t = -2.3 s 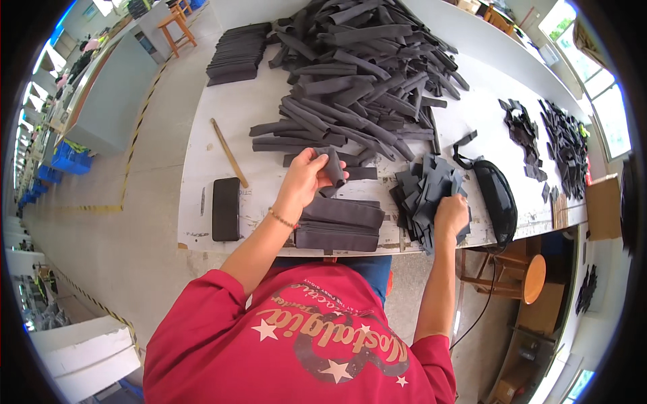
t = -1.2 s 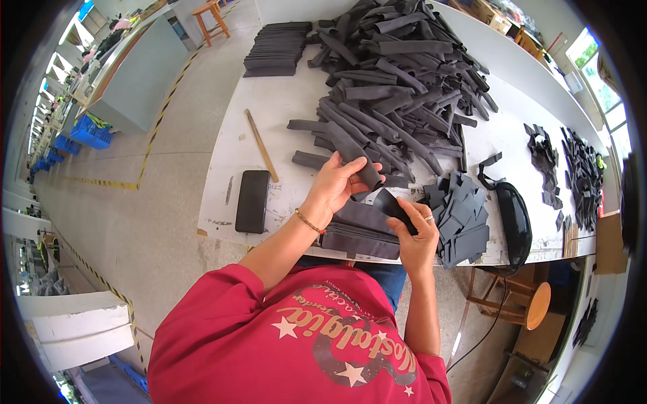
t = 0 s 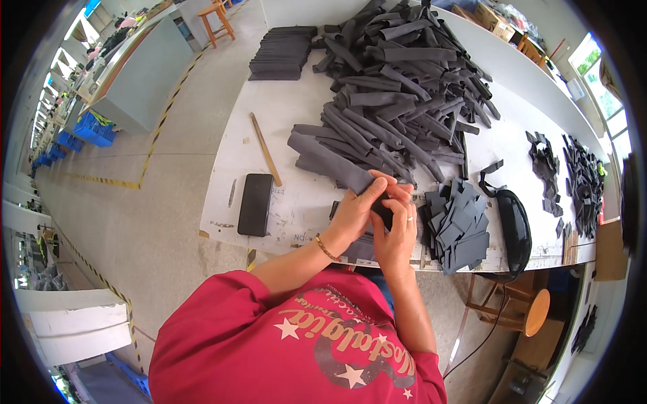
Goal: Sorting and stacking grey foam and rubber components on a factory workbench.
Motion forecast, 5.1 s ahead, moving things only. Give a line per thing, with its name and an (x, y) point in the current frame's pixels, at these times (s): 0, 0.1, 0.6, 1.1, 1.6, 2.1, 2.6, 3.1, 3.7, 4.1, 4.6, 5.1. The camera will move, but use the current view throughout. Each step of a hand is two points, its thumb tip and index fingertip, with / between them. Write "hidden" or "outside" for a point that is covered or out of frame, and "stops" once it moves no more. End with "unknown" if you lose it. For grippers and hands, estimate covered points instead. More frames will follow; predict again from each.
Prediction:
grey fabric sleeve: (335, 167) (338, 167) (339, 171) (329, 160) (340, 165) (343, 172) (341, 175) (346, 173) (366, 202) (371, 222) stops
grey fabric sleeve: (318, 170) (318, 170) (318, 170) (318, 170) (318, 170) (318, 170) (318, 170) (318, 170) (318, 170) (318, 170) (347, 171) (332, 150)
flat dark rubber strip: (382, 209) (378, 208) (376, 202) (371, 202) (380, 206) hidden hidden hidden hidden hidden hidden hidden
left hand: (381, 179)/(391, 182) (374, 171)/(384, 176) (364, 165)/(371, 172) (362, 166)/(376, 160) (370, 171)/(388, 167) (361, 166)/(377, 164) (360, 174)/(378, 173) (361, 166)/(383, 162) (338, 166)/(348, 168) (348, 204)/(345, 201) (329, 174)/(331, 160) (307, 141)/(316, 144)
right hand: (374, 214)/(388, 199) (376, 217)/(387, 204) (379, 221)/(388, 215) (380, 221)/(385, 209) (381, 225)/(388, 221) (386, 222)/(390, 220) (382, 219)/(386, 215) (385, 211)/(394, 214) (405, 215)/(407, 220) (404, 227)/(404, 231) (473, 240)/(473, 244) (466, 237)/(466, 240)

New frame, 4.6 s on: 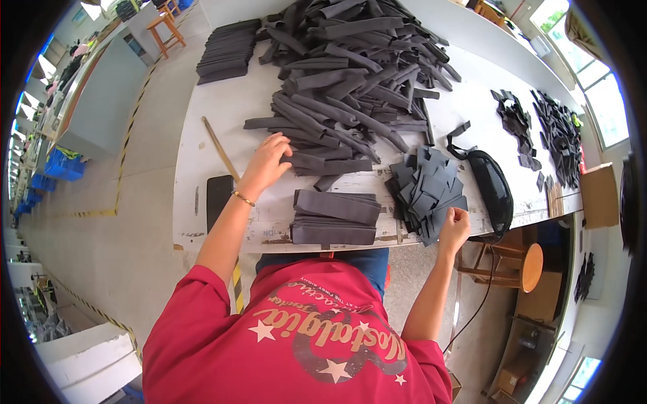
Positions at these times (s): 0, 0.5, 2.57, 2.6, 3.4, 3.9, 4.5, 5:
grey fabric sleeve: (294, 159) (271, 140) (283, 160) (283, 160) (284, 153) (301, 167) (293, 169) (295, 167)
flat dark rubber strip: (452, 209) (452, 196) (337, 193) (338, 193) (342, 197) (356, 203) hidden hidden
left hand: (289, 163)/(289, 149) (260, 134)/(271, 136) (330, 164)/(338, 161) (329, 164)/(337, 161) (326, 167)/(349, 167) (320, 158)/(339, 153) (318, 171)/(337, 168) (319, 166)/(340, 161)
right hand: (451, 207)/(452, 211) (444, 204)/(444, 208) (336, 201)/(343, 174) (335, 201)/(343, 174) (343, 212)/(347, 200) (349, 214)/(354, 209) (343, 214)/(345, 210) (333, 208)/(339, 205)

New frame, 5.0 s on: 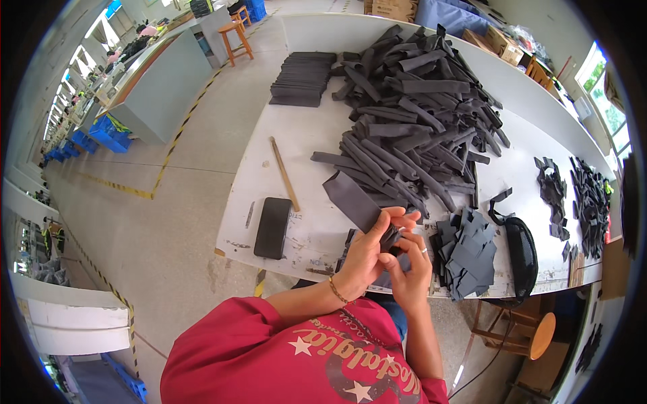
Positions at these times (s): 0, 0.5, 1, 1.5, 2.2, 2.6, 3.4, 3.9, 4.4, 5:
grey fabric sleeve: (361, 209) (371, 222) (380, 261) (378, 273) (373, 270) stops
grey fabric sleeve: hidden hidden (388, 214) (388, 214) (388, 214) (388, 214) (394, 212) (372, 223) (350, 212) (355, 209)
flat dark rubber strip: hidden hidden hidden hidden hidden hidden (466, 250) (444, 258) (393, 264) (396, 260)
left hand: (382, 213)/(400, 211) (365, 203)/(384, 199) (354, 240)/(357, 237) (355, 282)/(365, 267) (364, 252)/(374, 241) (367, 251)/(376, 239) (400, 217)/(401, 206) (378, 210)/(373, 216) (357, 216)/(360, 216) (362, 219)/(365, 207)
right hand: (384, 252)/(391, 250) (407, 246)/(409, 245) (413, 267)/(417, 267) (401, 279)/(410, 278) (376, 265)/(387, 238) (397, 260)/(408, 238) (467, 264)/(471, 254) (434, 259)/(446, 252) (392, 276)/(403, 253) (395, 275)/(405, 250)

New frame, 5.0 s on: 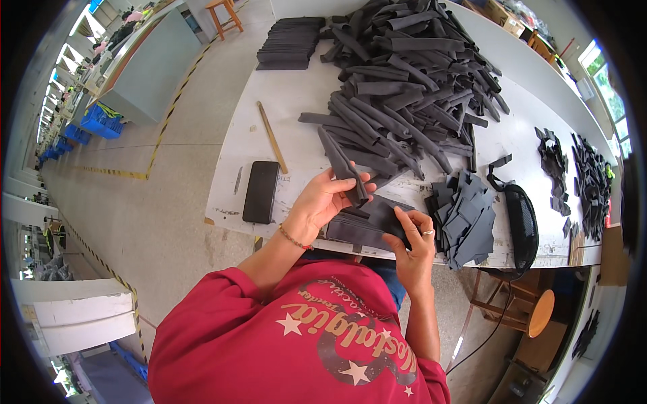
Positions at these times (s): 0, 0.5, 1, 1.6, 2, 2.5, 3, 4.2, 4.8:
flat dark rubber strip: (388, 221) (377, 209) (392, 205) (376, 214) (370, 207) (378, 215) (376, 203) hidden hidden
left hand: (351, 178)/(355, 165) (360, 175)/(364, 170) (366, 182)/(361, 161) (372, 176)/(383, 173) (366, 173)/(377, 173) (372, 176)/(384, 179) (363, 175)/(376, 175) (334, 140)/(344, 142) (337, 144)/(348, 138)
right hand: (387, 238)/(398, 211) (388, 225)/(388, 205) (393, 216)/(394, 196) (370, 215)/(381, 201) (366, 210)/(371, 201) (371, 216)/(378, 206) (380, 215)/(384, 209) (371, 221)/(376, 218) (383, 229)/(387, 229)

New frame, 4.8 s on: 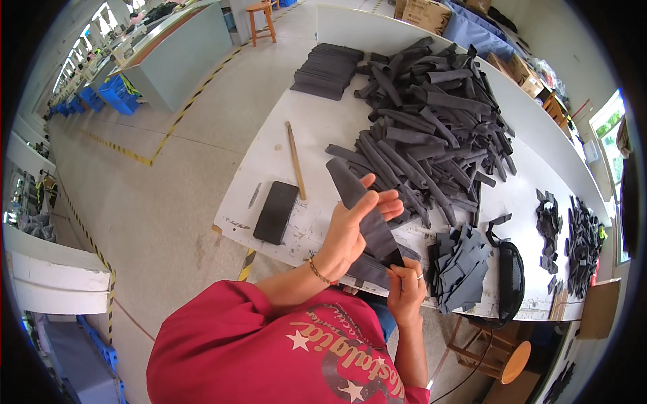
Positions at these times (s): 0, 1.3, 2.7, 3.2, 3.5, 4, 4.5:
grey fabric sleeve: (366, 212) (365, 214) (388, 245) stops
grey fabric sleeve: (384, 202) (384, 202) (384, 202) (384, 203) (393, 191) (380, 189) (375, 196)
flat dark rubber strip: hidden hidden hidden hidden (475, 272) (479, 253) (406, 251)
left hand: (372, 188)/(378, 182) (379, 214)/(395, 214) (368, 215)/(370, 214) (375, 204)/(379, 195) (377, 195)/(376, 190) (377, 185)/(381, 178) (381, 193)/(381, 189)
right hand: (391, 270)/(396, 270) (390, 256)/(396, 258) (417, 252)/(418, 256) (451, 268)/(453, 272) (469, 276)/(471, 282) (480, 264)/(490, 252) (401, 261)/(416, 244)

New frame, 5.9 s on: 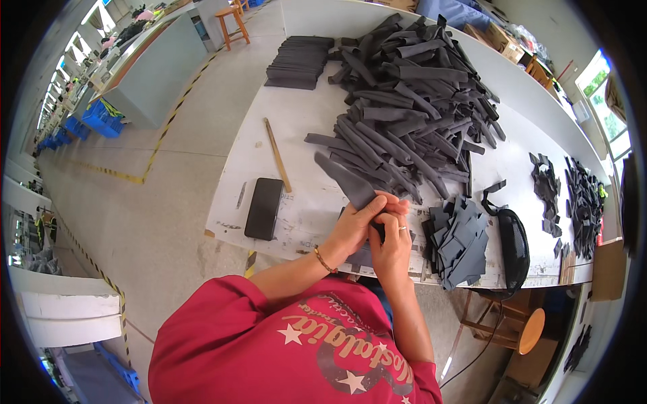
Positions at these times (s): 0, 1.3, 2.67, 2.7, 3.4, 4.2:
grey fabric sleeve: (351, 185) (346, 185) (363, 204) (362, 204) (375, 231) (372, 254)
left hand: (382, 195)/(395, 200) (370, 187)/(388, 191) (340, 176)/(354, 175) (336, 176)/(349, 175) (346, 211)/(348, 212) (346, 260)/(358, 242)
right hand: (373, 227)/(381, 219) (388, 233)/(392, 231) (398, 224)/(400, 227) (399, 225)/(401, 229) (405, 251)/(409, 244) (398, 261)/(413, 251)

